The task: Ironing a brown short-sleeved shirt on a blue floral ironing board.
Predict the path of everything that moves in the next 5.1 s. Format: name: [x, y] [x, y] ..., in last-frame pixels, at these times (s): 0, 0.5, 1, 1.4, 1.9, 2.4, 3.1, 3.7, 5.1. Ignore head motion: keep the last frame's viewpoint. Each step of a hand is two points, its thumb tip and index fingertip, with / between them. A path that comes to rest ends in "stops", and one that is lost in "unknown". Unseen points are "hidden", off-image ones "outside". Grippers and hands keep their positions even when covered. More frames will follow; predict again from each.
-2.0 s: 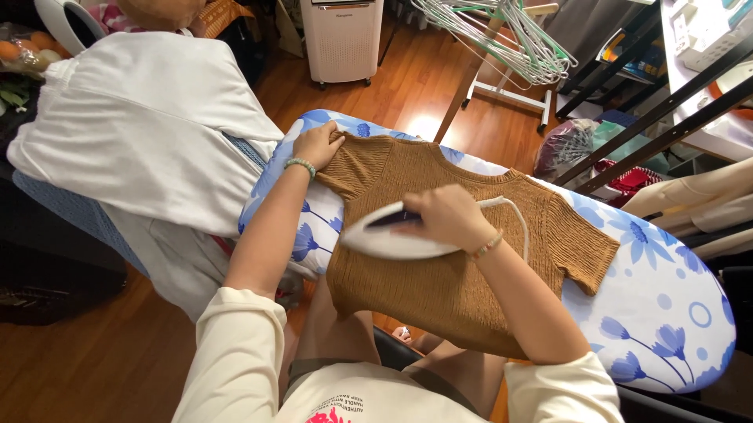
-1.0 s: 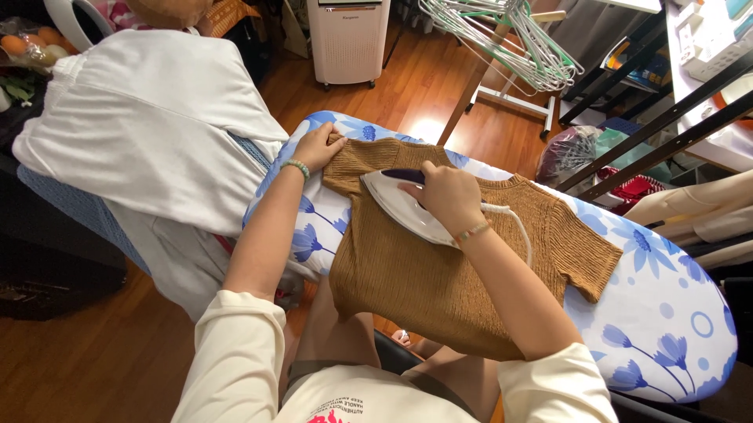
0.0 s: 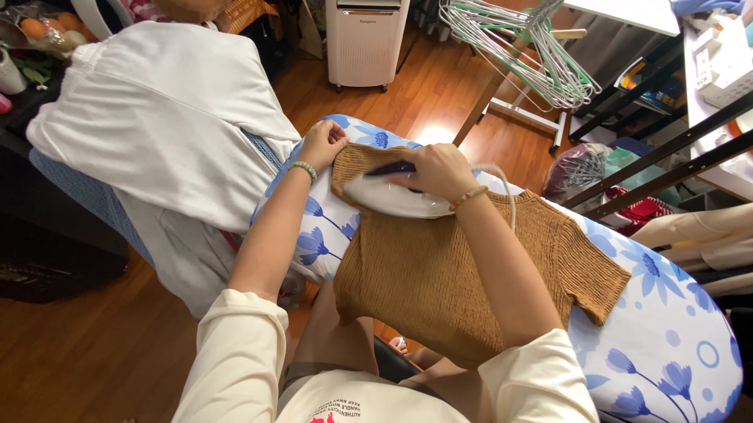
white and purple iron: [400, 192] [398, 177] [396, 171] [402, 181] [406, 185] [410, 209] [445, 244] [470, 334] [723, 372]
left hand: [347, 140]/[343, 136] [346, 180]/[327, 152] [338, 187]/[336, 162] [338, 187]/[335, 163] [337, 186]/[334, 163] [336, 185]/[335, 164] stops
right hand: [387, 181]/[409, 164] [385, 164]/[408, 152] [383, 155]/[409, 147] [397, 166]/[418, 156] [398, 169]/[422, 159] [403, 203]/[426, 188] [438, 232]/[470, 225] [469, 334]/[499, 326] [694, 387]/[720, 394]

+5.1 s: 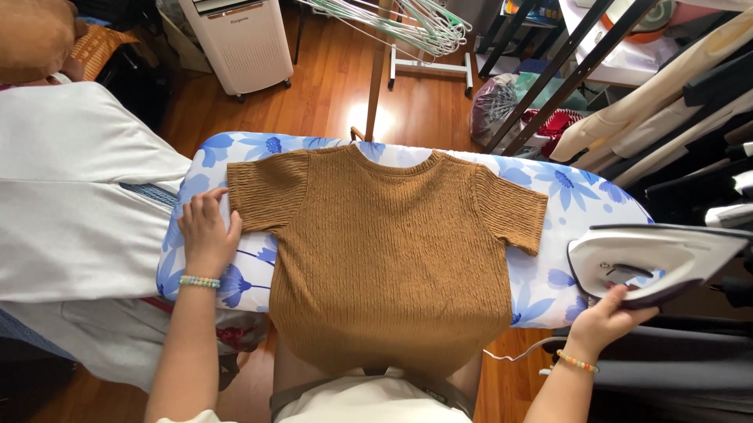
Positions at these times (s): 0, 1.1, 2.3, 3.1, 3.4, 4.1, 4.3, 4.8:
white and purple iron: [651, 262] [643, 259] [643, 259] [643, 259] [643, 259] [629, 208] [509, 187] [350, 211]
brown short-sleeved shirt: [391, 247] [393, 228] [394, 233] [387, 228] [369, 241] stops
left hand: [234, 215]/[223, 193] [313, 215]/[296, 184] [306, 210]/[290, 214] [274, 250]/[265, 252] [275, 261]/[255, 262] [276, 244]/[264, 254] stops
right hand: [627, 290]/[648, 289] [487, 218]/[493, 192] [481, 235]/[496, 234] [500, 295]/[516, 318] [517, 307]/[523, 325] [614, 238]/[627, 241] [504, 204]/[526, 195] [332, 206]/[366, 194]

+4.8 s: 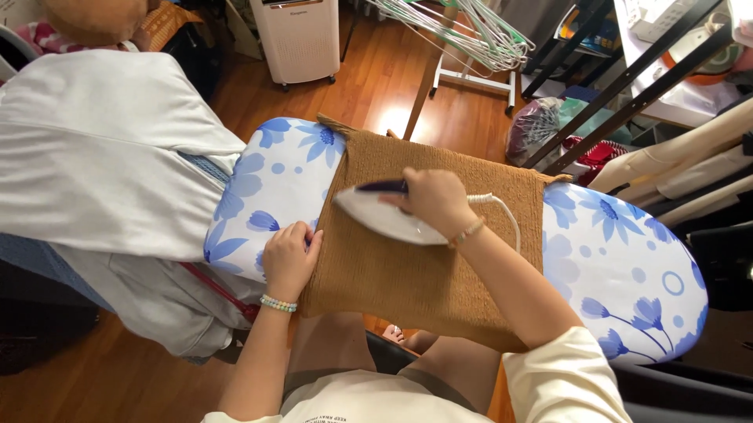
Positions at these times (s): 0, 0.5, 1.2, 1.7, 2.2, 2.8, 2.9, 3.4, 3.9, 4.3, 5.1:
white and purple iron: [394, 211] [396, 189] [390, 181] [390, 178] [402, 218] [417, 209] [420, 237] [445, 186] [443, 201] [446, 277] [406, 156]
right hand: [382, 204]/[416, 197] [390, 185]/[412, 166] [379, 173]/[404, 157] [380, 168]/[406, 157] [394, 211]/[422, 199] [409, 203]/[432, 186] [413, 236]/[437, 216] [432, 173]/[467, 166] [437, 192]/[465, 180] [441, 281]/[468, 262] [394, 140]/[425, 133]

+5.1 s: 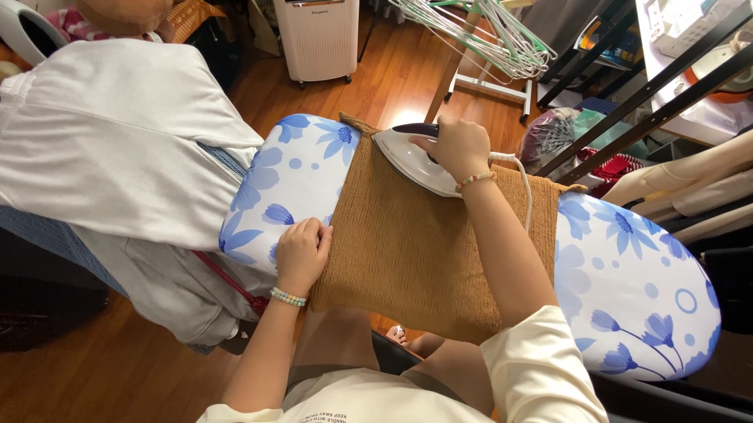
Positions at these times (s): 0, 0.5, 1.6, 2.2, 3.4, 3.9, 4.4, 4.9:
white and purple iron: [421, 159] [405, 179] [398, 246] [424, 239] [468, 270] [520, 180] [509, 222] [501, 279]
left hand: [330, 227]/[319, 241] [330, 228]/[320, 242] [313, 225]/[312, 221] [335, 235]/[321, 228] [333, 232]/[321, 242] stops
right hand: [411, 141]/[442, 136] [398, 166]/[427, 155] [388, 237]/[419, 226] [417, 239]/[444, 220] [465, 272]/[495, 256] [513, 163]/[548, 160] [509, 213]/[542, 207] [501, 278]/[538, 271]

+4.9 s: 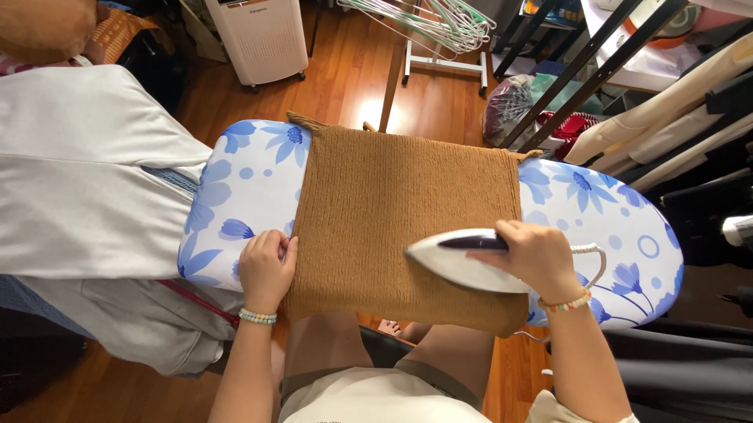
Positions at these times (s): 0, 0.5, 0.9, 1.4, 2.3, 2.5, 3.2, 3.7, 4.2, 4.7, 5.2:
white and purple iron: [471, 258] [482, 165] [480, 192] [474, 246] [473, 219] [472, 255] [655, 235] [661, 268] [655, 272] [650, 266] [650, 266]
left hand: [295, 240]/[284, 253] [295, 239]/[285, 253] [294, 239]/[284, 253] [293, 238]/[283, 253] [292, 238]/[284, 253] [292, 238]/[283, 254] [292, 241]/[283, 255] [293, 240]/[284, 255] [292, 241]/[283, 255] [297, 243]/[285, 245] [330, 217]/[327, 190]
right hand: [471, 258]/[504, 245] [473, 147]/[510, 143] [474, 178]/[509, 176] [472, 237]/[508, 233] [472, 209]/[507, 204] [470, 244]/[505, 242] [687, 256]/[679, 272] [700, 295]/[720, 309] [639, 289]/[666, 305] [601, 314]/[608, 314] [505, 218]/[504, 199]

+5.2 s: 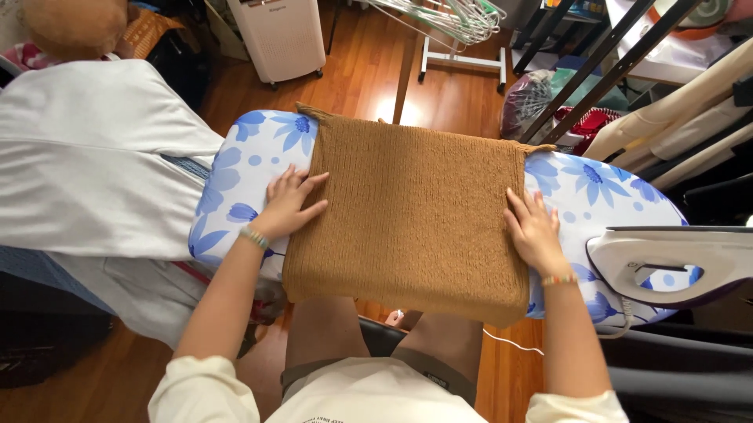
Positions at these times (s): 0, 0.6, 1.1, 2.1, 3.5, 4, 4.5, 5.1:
white and purple iron: [666, 264] [666, 264] [666, 264] [666, 264] [666, 264] [666, 264] [654, 268] [527, 179]
brown short-sleeved shirt: [412, 219] [415, 208] [413, 202] [409, 203] [414, 199] stops
left hand: [330, 202]/[328, 177] [337, 136]/[330, 118] [339, 129]/[331, 112] [338, 130]/[327, 111] [339, 168]/[322, 143] [314, 232]/[303, 203] [305, 230]/[295, 212] [299, 241]/[295, 226]
right hand: [504, 208]/[506, 190] [514, 142]/[513, 138] [508, 138]/[514, 138] [506, 141]/[512, 139] [500, 198]/[527, 184] [517, 265]/[530, 253] [654, 277]/[679, 291] [515, 171]/[532, 167]

